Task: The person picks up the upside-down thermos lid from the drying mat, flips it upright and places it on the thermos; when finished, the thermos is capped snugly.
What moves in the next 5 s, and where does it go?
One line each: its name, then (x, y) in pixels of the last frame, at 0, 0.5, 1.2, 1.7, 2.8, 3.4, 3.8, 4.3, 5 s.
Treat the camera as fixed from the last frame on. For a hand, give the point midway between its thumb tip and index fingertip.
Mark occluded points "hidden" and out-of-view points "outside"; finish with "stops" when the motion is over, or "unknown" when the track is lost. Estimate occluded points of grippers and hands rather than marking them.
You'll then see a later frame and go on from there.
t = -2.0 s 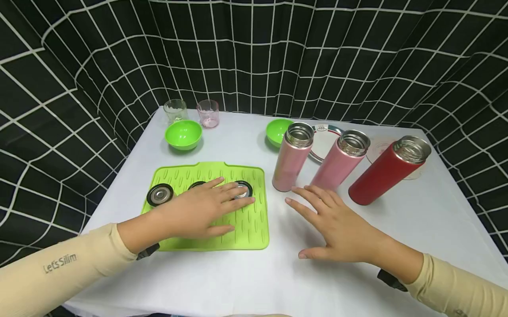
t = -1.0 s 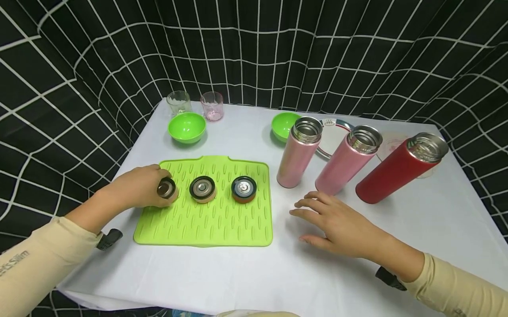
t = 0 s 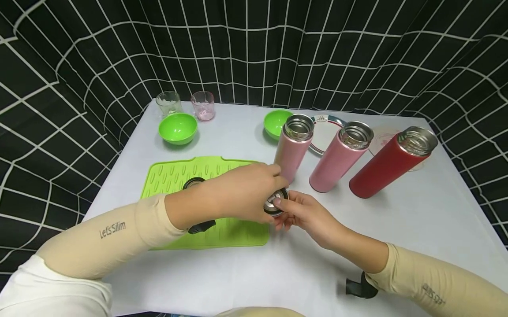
pink thermos lid: (275, 202) (275, 189) (282, 141) (307, 110) (305, 121) stops
left hand: (280, 207) (286, 179) (291, 145) (313, 115) (310, 124) (309, 122) stops
right hand: (278, 206) (284, 196) (305, 168) (291, 157) (290, 160) (290, 162) stops

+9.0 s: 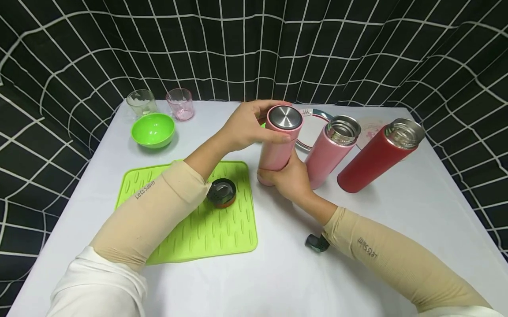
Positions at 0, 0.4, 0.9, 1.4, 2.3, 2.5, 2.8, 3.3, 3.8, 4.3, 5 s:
pink thermos lid: hidden hidden hidden hidden (171, 200) (171, 200) (175, 197) (176, 188) (231, 203) (259, 222) (259, 210)
left hand: (295, 122) (297, 123) (296, 122) (294, 122) (216, 120) (196, 169) (184, 196) (186, 193) (241, 209) (267, 224) (266, 212)
right hand: (273, 160) (272, 161) (272, 160) (274, 160) (280, 198) (273, 211) (268, 221) (268, 217) (255, 213) (263, 219) (271, 213)

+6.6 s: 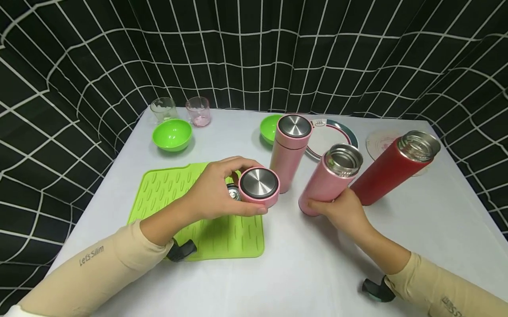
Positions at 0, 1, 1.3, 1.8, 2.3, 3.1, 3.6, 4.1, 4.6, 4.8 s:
pink thermos lid: (259, 186) (314, 188) stops
pink thermos bottle: (329, 181) (297, 215) stops
left hand: (270, 190) (323, 193) (320, 192) (323, 189) (322, 191) (325, 193) (324, 193) (319, 189) (325, 194) (324, 193)
right hand: (318, 193) (288, 221) (287, 226) (289, 228) (288, 223) (291, 228) stops

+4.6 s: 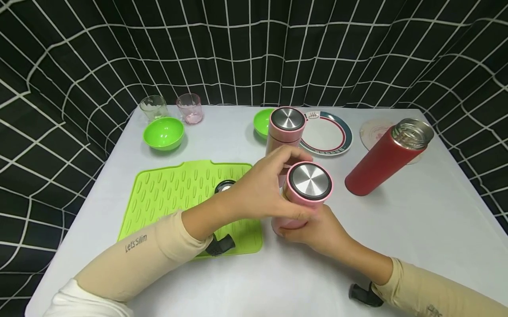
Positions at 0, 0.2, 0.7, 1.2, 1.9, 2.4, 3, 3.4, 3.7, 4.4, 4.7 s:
pink thermos lid: (310, 184) (308, 182) (307, 183) (306, 183) (306, 182) (302, 183) (304, 183) (307, 183) (311, 185) (348, 131) (345, 127)
pink thermos bottle: (293, 212) (293, 212) (291, 212) (291, 212) (291, 211) (289, 212) (290, 212) (292, 212) (295, 212) (331, 160) (328, 157)
left hand: (319, 187) (319, 186) (320, 185) (318, 187) (317, 188) (316, 189) (319, 188) (321, 188) (311, 184) (238, 183) (237, 193)
right hand: (287, 221) (287, 222) (287, 220) (285, 223) (285, 220) (283, 222) (284, 220) (287, 216) (290, 222) (322, 172) (319, 168)

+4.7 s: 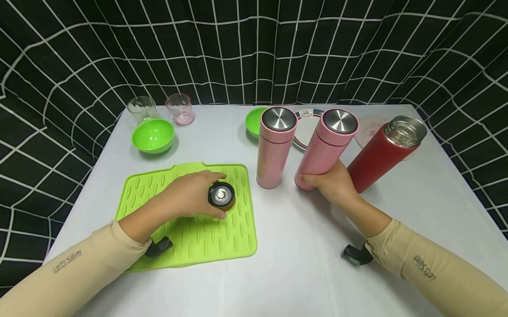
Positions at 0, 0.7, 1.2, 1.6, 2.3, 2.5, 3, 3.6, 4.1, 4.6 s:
red thermos lid: (221, 195) (219, 193) (265, 221) (268, 214) (271, 208) (257, 198) (243, 178) (268, 177) (311, 194) (313, 202)
red thermos bottle: (383, 156) (383, 156) (383, 156) (383, 156) (383, 156) (383, 156) (380, 160) (321, 210) (295, 221) (295, 225)
left hand: (230, 195) (227, 197) (272, 219) (279, 214) (281, 212) (269, 201) (256, 182) (283, 179) (323, 199) (323, 207)
right hand: (313, 168) (328, 181) (275, 218) (278, 214) (321, 206) (395, 160) (364, 168) (309, 222) (288, 233) (286, 236)

